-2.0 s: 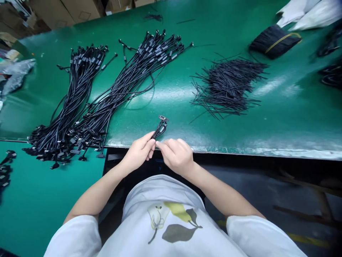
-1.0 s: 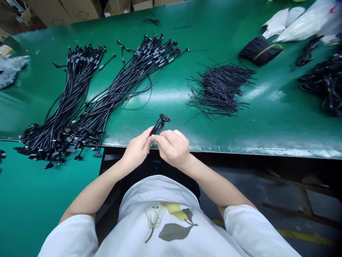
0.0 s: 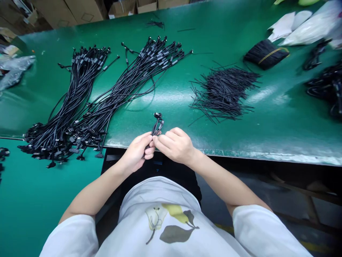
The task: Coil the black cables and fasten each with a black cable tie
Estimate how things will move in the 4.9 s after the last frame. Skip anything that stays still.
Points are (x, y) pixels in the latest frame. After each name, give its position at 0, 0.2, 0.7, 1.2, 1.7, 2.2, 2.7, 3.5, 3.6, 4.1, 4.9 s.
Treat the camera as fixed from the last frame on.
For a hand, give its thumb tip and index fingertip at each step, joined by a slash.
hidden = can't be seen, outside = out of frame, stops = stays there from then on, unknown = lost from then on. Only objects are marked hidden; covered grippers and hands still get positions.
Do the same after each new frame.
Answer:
black cable: (156, 130) (147, 127) (155, 126) (145, 122) (157, 128) (180, 148) (189, 183) (181, 176) (186, 178) (173, 186) (166, 164)
black cable tie: (154, 136) hidden hidden hidden (188, 121) stops
left hand: (157, 135)/(158, 139) (150, 131)/(155, 126) (153, 138)/(158, 125) (146, 129)/(152, 121) (151, 134)/(156, 130) (144, 154)/(146, 157) (141, 169)/(141, 173) (145, 191)/(141, 194) (142, 192)/(140, 198) (170, 193)/(172, 199) (163, 171)/(167, 173)
right hand: (156, 141)/(158, 144) (161, 141)/(162, 146) (157, 133)/(157, 135) (172, 127)/(170, 130) (161, 137)/(154, 130) (222, 144)/(219, 152) (262, 204)/(262, 201) (212, 172)/(208, 166) (214, 174)/(207, 166) (178, 190)/(181, 190) (169, 189)/(176, 188)

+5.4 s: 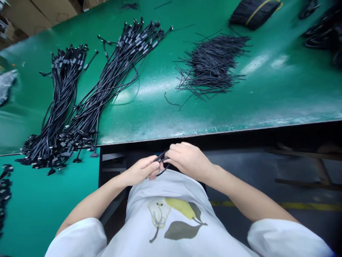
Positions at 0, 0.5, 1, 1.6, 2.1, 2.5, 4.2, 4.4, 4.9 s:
black cable: (161, 161) (159, 158) (165, 166) (166, 164) (155, 136) (146, 128) (142, 121) (145, 118) (154, 130)
black cable tie: (176, 105) (176, 105) (176, 105) (176, 105) (180, 104) (169, 114) hidden (149, 116) (158, 132)
left hand: (160, 162)/(161, 170) (159, 161)/(161, 166) (160, 169)/(170, 180) (166, 160)/(162, 171) (152, 141)/(153, 150) (144, 131)/(150, 136) unknown
right hand: (167, 155)/(171, 157) (164, 145)/(163, 155) (173, 131)/(159, 143) (166, 166)/(174, 162) (185, 103)/(182, 103) (168, 111)/(169, 113) (147, 124)/(149, 126) (148, 120)/(150, 127) (158, 131)/(162, 137)

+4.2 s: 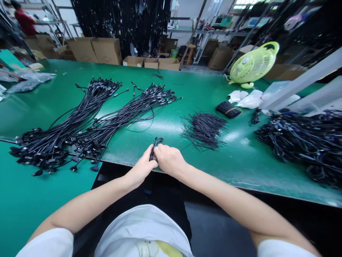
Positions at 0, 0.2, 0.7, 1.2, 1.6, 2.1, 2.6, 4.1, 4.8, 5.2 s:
black cable: (153, 151) (160, 149) (162, 161) (163, 154) (157, 155) (171, 155) (180, 170) (172, 154) (255, 130) hidden
black cable tie: hidden (160, 148) (162, 164) (163, 157) (158, 155) hidden hidden hidden hidden hidden
right hand: (157, 154)/(157, 157) (162, 152)/(161, 158) (167, 163)/(167, 170) (166, 157)/(166, 165) (165, 155)/(164, 161) (173, 152)/(164, 157) (175, 168)/(166, 172) (171, 157)/(172, 144) (253, 140)/(257, 134) unknown

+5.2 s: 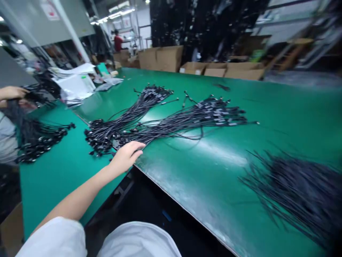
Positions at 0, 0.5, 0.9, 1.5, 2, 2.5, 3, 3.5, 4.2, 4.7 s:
black cable: hidden hidden hidden (193, 82) (169, 86) (176, 165) (172, 136) (185, 136) (198, 161) (199, 197)
left hand: (142, 150)/(146, 146) (142, 124)/(144, 121) (145, 124)/(146, 124) (163, 94)/(166, 99) (112, 100)/(109, 100) (172, 144)/(172, 149) (135, 119)/(146, 113) (164, 135)/(169, 141) (184, 156)/(177, 177) (202, 214)/(198, 214)

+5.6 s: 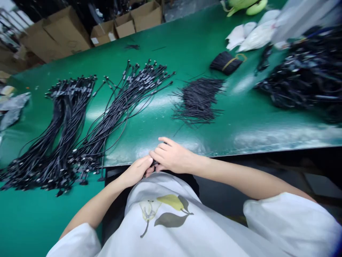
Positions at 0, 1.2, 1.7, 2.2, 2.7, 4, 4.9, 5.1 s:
black cable: (154, 163) (156, 147) (166, 139) (153, 139) (147, 160) (142, 139) (151, 142) (140, 143)
black cable tie: hidden (213, 98) (170, 135) (149, 142) hidden (145, 139) (150, 147) hidden
left hand: (154, 160)/(154, 171) (158, 147)/(157, 153) (168, 143)/(168, 135) (151, 145)/(157, 142) (154, 155)/(153, 160) (141, 155)/(146, 161) (149, 149)/(153, 142) (143, 141)/(147, 140)
right hand: (153, 173)/(154, 164) (214, 99)/(211, 100) (168, 137)/(165, 141) (156, 149)/(155, 150) (152, 158)/(155, 158) (147, 143)/(149, 146) (149, 148)/(155, 156) (157, 146)/(159, 151)

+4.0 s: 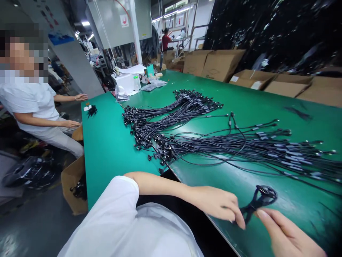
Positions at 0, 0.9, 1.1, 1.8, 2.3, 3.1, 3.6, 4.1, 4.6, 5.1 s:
black cable: (255, 204) (277, 228) (254, 207) hidden hidden hidden hidden hidden hidden hidden
black cable tie: (253, 207) (269, 229) hidden hidden hidden hidden hidden hidden hidden hidden
black cable: hidden hidden hidden hidden hidden (292, 167) (338, 136) (332, 146) (267, 204) (265, 210)
bunch of black cables: (224, 148) (224, 148) (224, 148) (224, 148) (224, 146) (250, 138) stops
left hand: (235, 214)/(240, 228) (272, 232)/(273, 228) (268, 215)/(263, 214) (197, 155)/(195, 135) (201, 149)/(197, 137) (256, 168)/(250, 170) (228, 130)/(222, 136) (247, 171)/(241, 182) (240, 178)/(248, 199) (272, 226)/(258, 229)
right hand: (256, 215)/(247, 217) (269, 230)/(257, 240) (276, 240)/(262, 242) unknown

